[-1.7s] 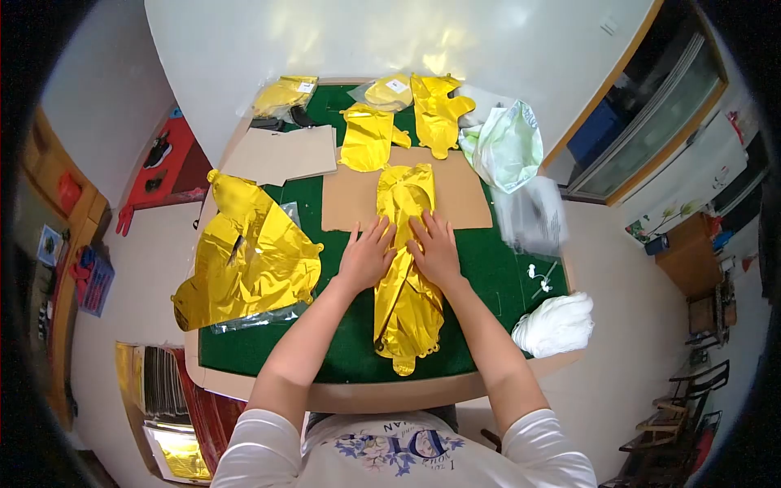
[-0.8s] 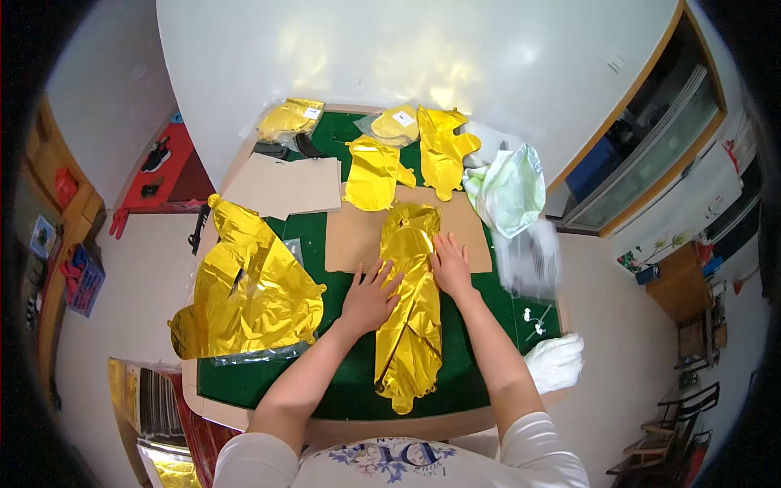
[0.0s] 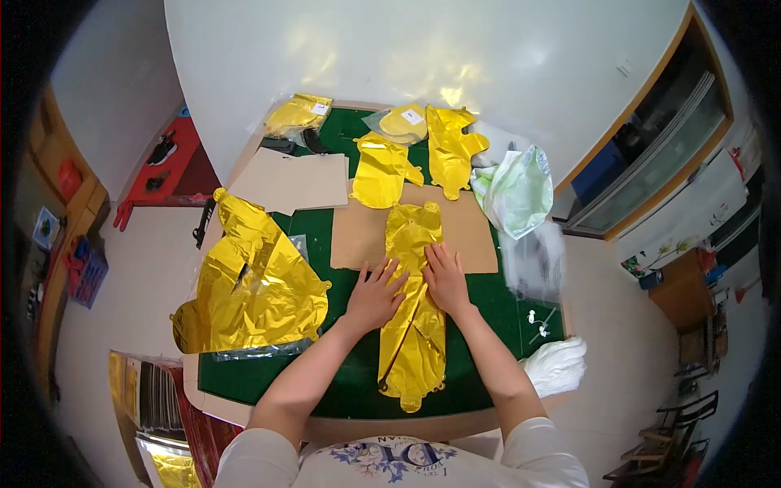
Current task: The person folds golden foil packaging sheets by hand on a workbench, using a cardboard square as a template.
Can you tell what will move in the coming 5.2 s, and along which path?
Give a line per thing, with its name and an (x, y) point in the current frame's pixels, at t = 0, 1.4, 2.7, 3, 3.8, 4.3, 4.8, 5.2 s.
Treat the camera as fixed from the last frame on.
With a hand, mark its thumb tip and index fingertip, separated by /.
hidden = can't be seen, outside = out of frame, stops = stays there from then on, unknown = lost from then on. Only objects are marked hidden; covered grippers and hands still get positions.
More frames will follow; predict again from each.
long folded gold foil balloon: (412, 305) (412, 301) (411, 302) (411, 301) (414, 277) (416, 261) stops
grey-brown cardboard square: (271, 181) (271, 181) (271, 181) (270, 176) (272, 178) (310, 174) (420, 323) (418, 317)
left hand: (403, 295)/(406, 271) (415, 267)/(418, 244) (371, 217)/(374, 198) (298, 213)/(302, 193) (281, 209)/(283, 201) (318, 191)/(326, 177) (418, 333)/(421, 311) (403, 335)/(407, 310)
right hand: (426, 269)/(429, 248) (392, 428)/(375, 411) (412, 296)/(415, 266) (412, 296)/(416, 267) unknown

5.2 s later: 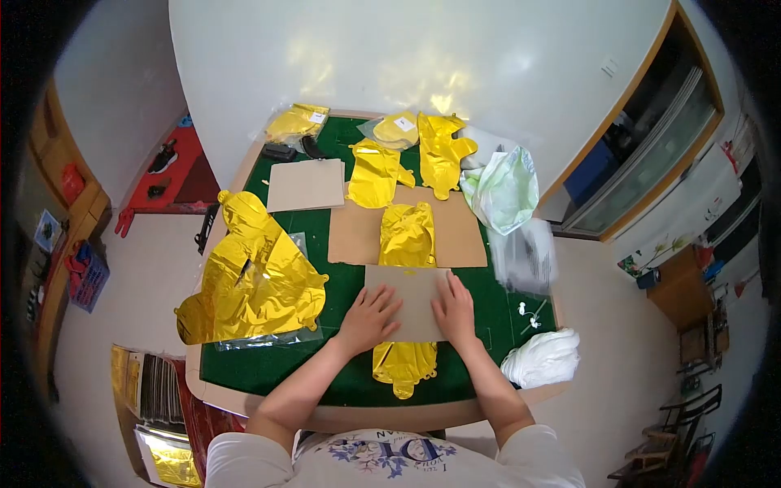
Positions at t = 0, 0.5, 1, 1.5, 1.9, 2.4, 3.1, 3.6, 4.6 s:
long folded gold foil balloon: (406, 253) (406, 253) (405, 351) (409, 255) (409, 255) (409, 253) (410, 332) (409, 336) (409, 339)
right hand: (438, 302)/(442, 276) (447, 347)/(445, 348) (435, 347)/(435, 354) (443, 320)/(446, 307) (442, 295)/(443, 283) (425, 248)/(435, 248) (447, 268)/(436, 257) (433, 281)/(433, 279) (434, 290)/(431, 285)

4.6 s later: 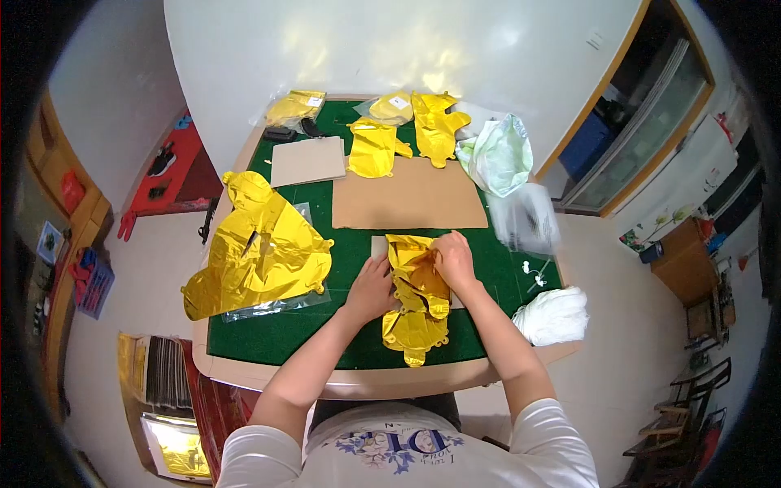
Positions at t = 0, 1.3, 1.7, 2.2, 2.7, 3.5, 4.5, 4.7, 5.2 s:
left hand: (401, 297)/(403, 262) (377, 308)/(379, 291) (372, 309)/(376, 293) (381, 340)/(398, 330) (396, 346)/(402, 338) (384, 312)/(387, 294) (425, 256)/(427, 246) (437, 258)/(443, 247) (433, 266)/(434, 262)
right hand: (438, 249)/(435, 243) (407, 237)/(410, 236) (405, 245)/(409, 239) (404, 245)/(409, 239) (404, 247)/(408, 240) (406, 252)/(405, 245) (455, 254)/(456, 242) stops

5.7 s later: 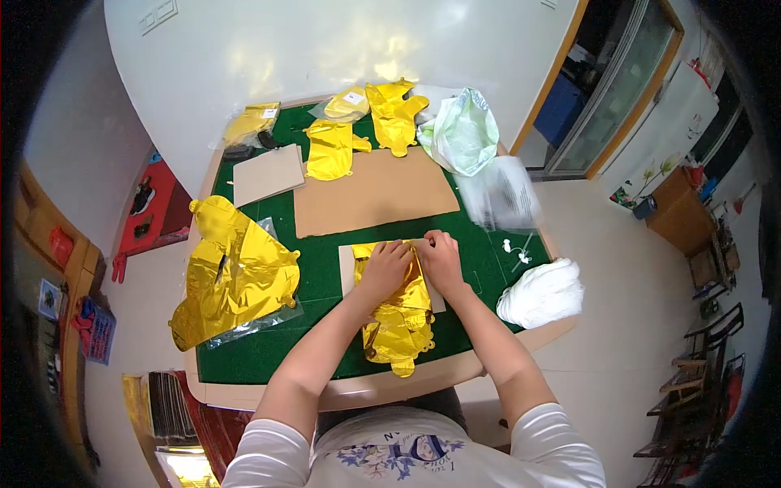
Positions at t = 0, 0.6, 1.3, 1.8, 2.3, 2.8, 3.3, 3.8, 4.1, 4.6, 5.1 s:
right hand: (421, 251)/(415, 243) (421, 260)/(428, 258) (415, 255)/(419, 264) (412, 249)/(419, 261) (413, 250)/(418, 257) (411, 272)/(421, 284) (418, 271)/(417, 284) (418, 287)/(424, 297) (415, 290)/(420, 300) (415, 295)/(418, 303) (419, 308)/(426, 324)

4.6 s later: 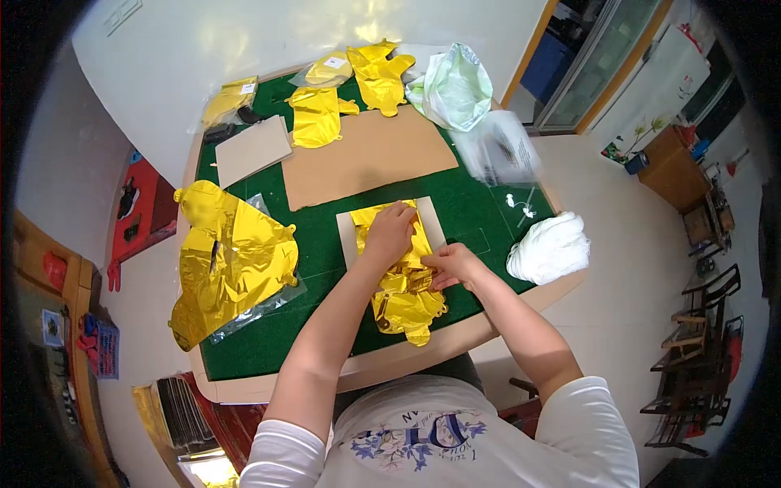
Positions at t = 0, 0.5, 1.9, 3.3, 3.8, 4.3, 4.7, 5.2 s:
long folded gold foil balloon: (403, 272) (402, 274) (401, 273) (381, 287) (381, 287) (381, 287) (381, 287) (386, 229)
grey-brown cardboard square: (394, 243) (394, 243) (394, 243) (394, 243) (412, 241) (445, 251) (396, 285) (396, 285)
left hand: (409, 223)/(413, 211) (420, 231)/(413, 214) (415, 234)/(412, 220) (358, 245)/(358, 226) stops
right hand: (423, 258)/(426, 266) (427, 272)/(437, 287) (423, 219)/(413, 203) (444, 215)/(442, 199) (446, 224)/(454, 227) (493, 239)/(494, 239) (448, 225)/(451, 229) (415, 205)/(416, 200)

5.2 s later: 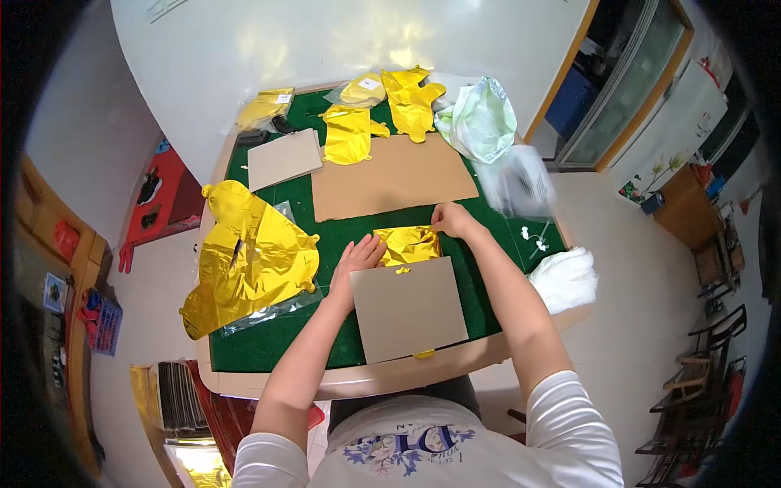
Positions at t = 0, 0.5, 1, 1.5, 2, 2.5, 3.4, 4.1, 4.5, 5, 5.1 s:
long folded gold foil balloon: (408, 246) (405, 225) (412, 221) (416, 223) (411, 236) (409, 235) (407, 233) (400, 240) stops
left hand: (380, 265)/(382, 245) (343, 232)/(351, 214) (407, 233)/(407, 213) (407, 234)/(407, 214) (425, 324)/(429, 293) (424, 322)/(432, 292) (426, 318)/(432, 289) (425, 329)/(432, 300) stops
right hand: (434, 230)/(436, 225) (432, 202)/(433, 200) (431, 200)/(434, 198) (437, 234)/(443, 238) (437, 235)/(443, 237) (438, 234)/(443, 236) (439, 234)/(442, 235) (434, 241)/(438, 242) stops

